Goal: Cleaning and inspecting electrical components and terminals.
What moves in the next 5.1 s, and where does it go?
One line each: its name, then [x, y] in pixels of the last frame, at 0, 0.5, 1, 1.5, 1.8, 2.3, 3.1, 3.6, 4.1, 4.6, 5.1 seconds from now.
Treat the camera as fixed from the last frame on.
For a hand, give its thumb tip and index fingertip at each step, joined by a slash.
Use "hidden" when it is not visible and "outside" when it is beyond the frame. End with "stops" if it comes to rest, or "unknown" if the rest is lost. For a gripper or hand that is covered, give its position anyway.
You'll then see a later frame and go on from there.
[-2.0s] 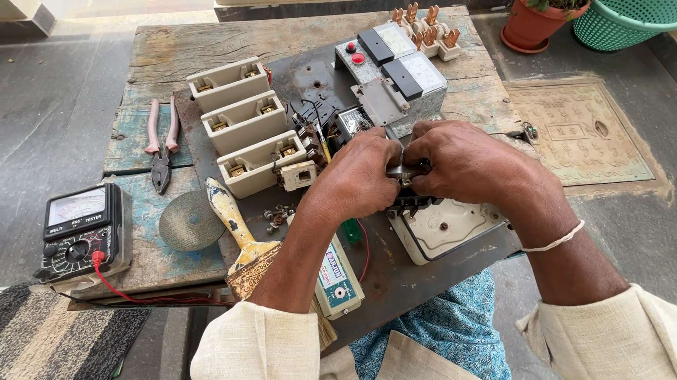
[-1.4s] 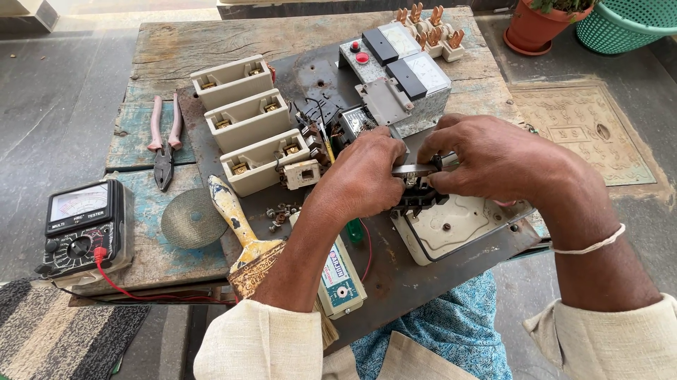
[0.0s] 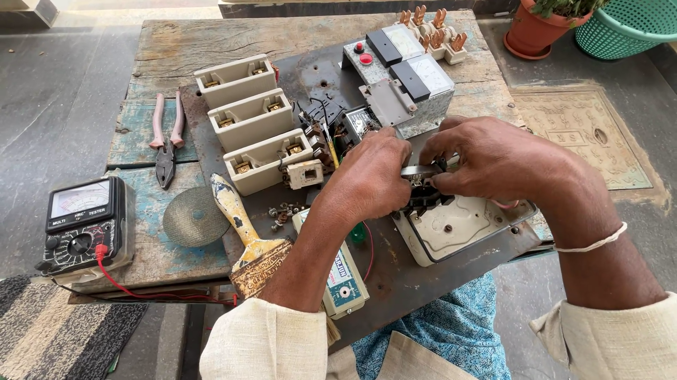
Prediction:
right hand: [427, 190]/[417, 162] [422, 189]/[413, 164] [423, 188]/[417, 166] [422, 189]/[418, 169] [423, 188]/[417, 167] [422, 187]/[415, 168] [423, 193]/[417, 169] [425, 194]/[418, 174] stops

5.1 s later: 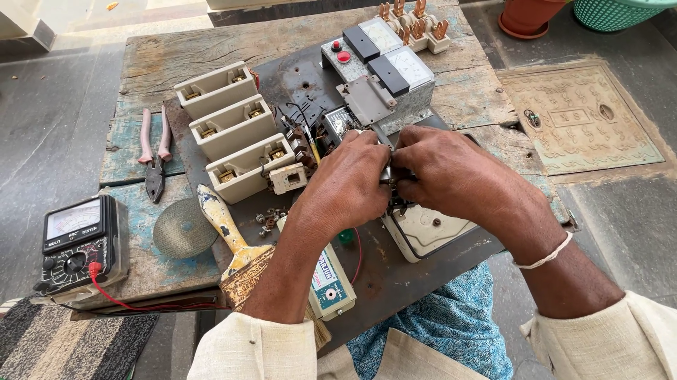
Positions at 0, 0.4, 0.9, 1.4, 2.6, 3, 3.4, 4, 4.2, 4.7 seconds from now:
left hand: [378, 195]/[381, 173] [379, 190]/[379, 175] [381, 190]/[382, 172] [380, 195]/[381, 173] [375, 186]/[370, 171] [374, 185]/[370, 174] [374, 189]/[370, 175] [373, 187]/[371, 174] [375, 188]/[371, 171] [375, 190]/[386, 159]
right hand: [395, 189]/[392, 174] [397, 189]/[391, 171] [416, 172]/[401, 161] [402, 190]/[391, 165] [392, 185]/[387, 165] [394, 187]/[383, 166] [393, 188]/[386, 167] [392, 190]/[385, 169] [394, 190]/[388, 171] [401, 185]/[395, 171]

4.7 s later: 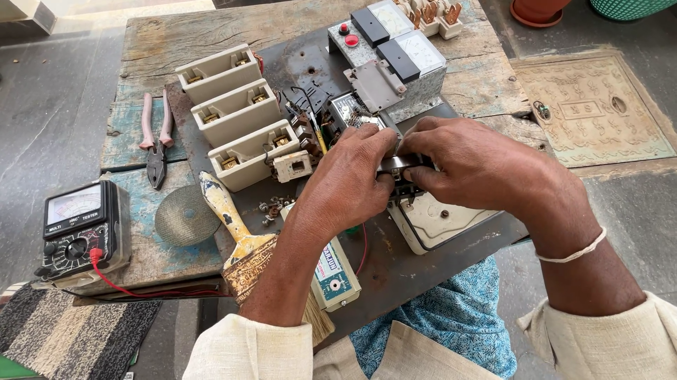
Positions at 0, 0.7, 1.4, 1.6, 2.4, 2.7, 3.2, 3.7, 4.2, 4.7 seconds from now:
black contactor block with metal core: [400, 172] [401, 174] [404, 166] [400, 157] [377, 133] [374, 134] [355, 134] [285, 131] [276, 134] [287, 148]
left hand: [381, 179]/[394, 147] [384, 202]/[390, 154] [390, 194]/[393, 151] [388, 185]/[390, 142] [377, 167]/[369, 111] [375, 168]/[371, 136] [314, 135]/[317, 99] [240, 122]/[273, 104] [239, 133]/[263, 108] [227, 123]/[275, 117]
right hand: [409, 174]/[403, 159] [410, 174]/[405, 154] [417, 163]/[412, 142] [413, 141]/[428, 122] [391, 140]/[401, 106] [384, 150]/[393, 104] [373, 137]/[371, 106] [374, 116]/[369, 108] [353, 121]/[358, 113] [342, 134]/[349, 124]

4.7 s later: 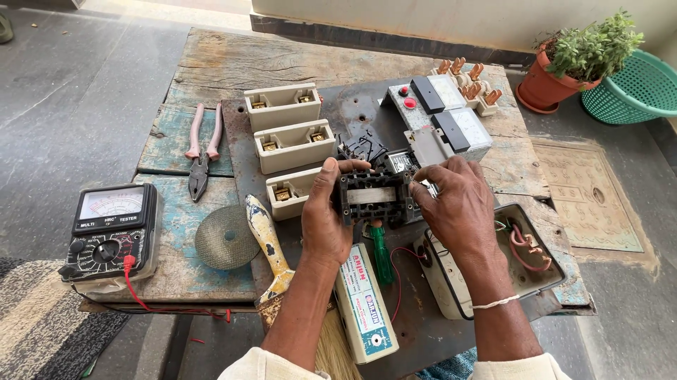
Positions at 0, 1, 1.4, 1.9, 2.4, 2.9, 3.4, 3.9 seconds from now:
black contactor block with metal core: [373, 197] [400, 228] [398, 227] [398, 226] [391, 219] [386, 211] stops
small metal coil spring: [414, 179] [390, 183] [389, 180] [422, 177] [398, 173] [386, 195] stops
small metal coil spring: hidden [369, 178] [369, 179] [385, 190] [372, 184] hidden hidden hidden
left hand: [326, 164]/[365, 165] [379, 180]/[384, 179] [377, 178]/[382, 181] [375, 174]/[382, 179] [360, 169]/[370, 170] [349, 167]/[372, 175] [345, 166]/[372, 176] [341, 165]/[371, 177]
right hand: [412, 190]/[419, 181] [398, 191]/[392, 182] [393, 191]/[394, 184] [425, 171]/[407, 156] [402, 178]/[401, 173] [397, 206]/[401, 194] [385, 208]/[386, 194] [430, 170]/[422, 156]

